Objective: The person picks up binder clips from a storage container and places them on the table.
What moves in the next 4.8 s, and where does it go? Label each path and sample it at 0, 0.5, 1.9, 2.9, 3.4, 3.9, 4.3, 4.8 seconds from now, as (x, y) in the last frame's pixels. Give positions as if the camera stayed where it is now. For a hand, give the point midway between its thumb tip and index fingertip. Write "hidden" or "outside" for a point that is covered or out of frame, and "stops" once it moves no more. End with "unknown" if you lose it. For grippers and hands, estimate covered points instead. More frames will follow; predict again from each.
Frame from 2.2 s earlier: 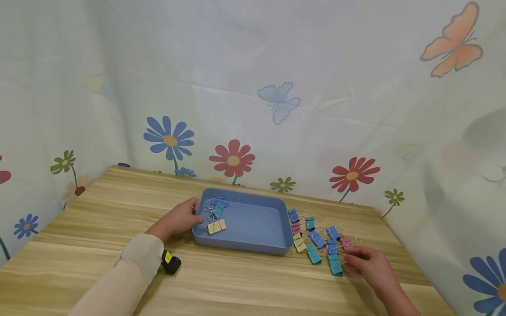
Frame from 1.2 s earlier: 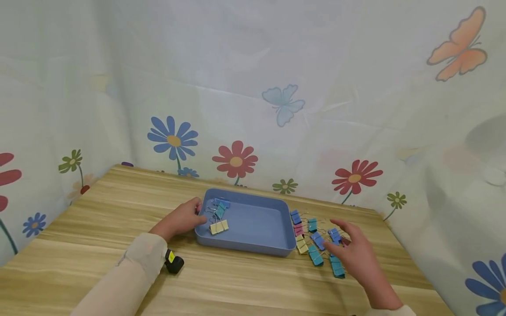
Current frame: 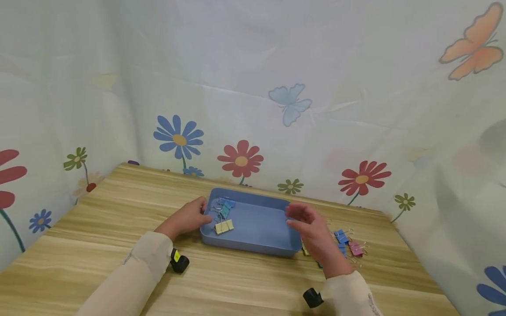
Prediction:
yellow binder clip: (225, 226) (225, 226) (223, 228) (232, 232) (246, 227) (279, 224) (298, 236) (306, 255)
right hand: (291, 212) (273, 205) (222, 211) (235, 220) (254, 217) (292, 216) (313, 228) (321, 246)

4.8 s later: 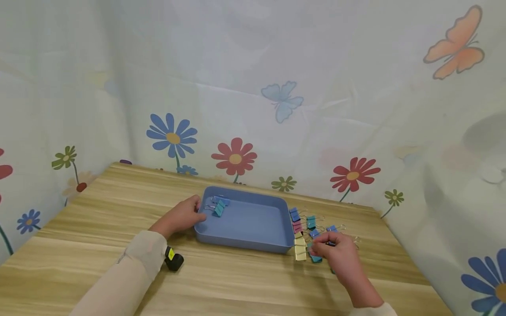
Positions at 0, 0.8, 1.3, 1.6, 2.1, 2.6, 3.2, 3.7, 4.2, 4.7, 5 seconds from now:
right hand: (314, 240) (312, 247) (311, 244) (311, 244) (311, 244) (316, 238) (295, 219) (270, 214) (250, 208) (242, 202) (238, 198)

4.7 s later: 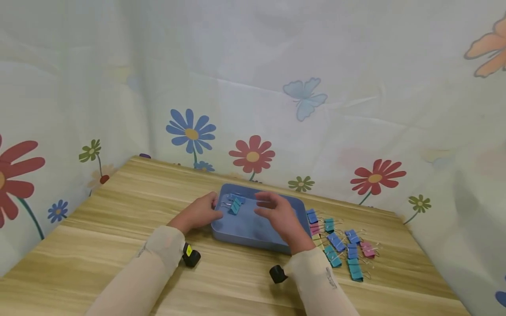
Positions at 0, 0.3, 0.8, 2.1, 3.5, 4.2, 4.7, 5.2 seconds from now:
teal binder clip: (236, 206) (236, 206) (236, 206) (239, 218) (275, 211) (307, 225) (332, 254) (338, 275)
right hand: (259, 201) (255, 197) (242, 198) (238, 203) (288, 204) (322, 220) (347, 244) (353, 262)

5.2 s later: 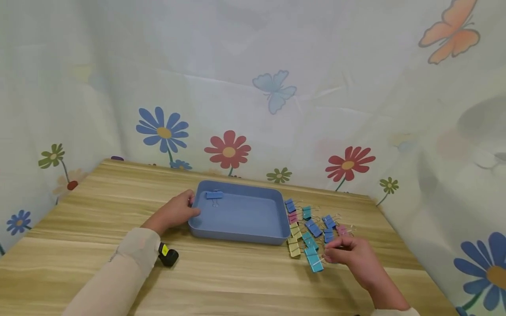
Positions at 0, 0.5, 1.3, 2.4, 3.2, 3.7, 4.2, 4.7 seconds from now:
right hand: (327, 246) (325, 249) (323, 247) (313, 226) (278, 207) (260, 199) (243, 192) (234, 186)

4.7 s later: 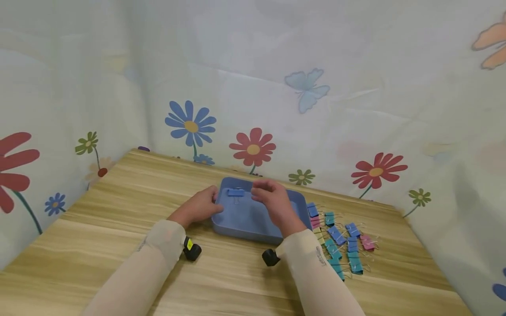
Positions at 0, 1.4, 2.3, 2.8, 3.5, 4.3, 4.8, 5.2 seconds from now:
blue binder clip: (236, 192) (233, 192) (241, 214) (250, 221) (279, 214) (353, 231) (382, 247) (386, 259)
right hand: (257, 185) (242, 184) (249, 204) (258, 209) (291, 205) (365, 224) (396, 237) (394, 248)

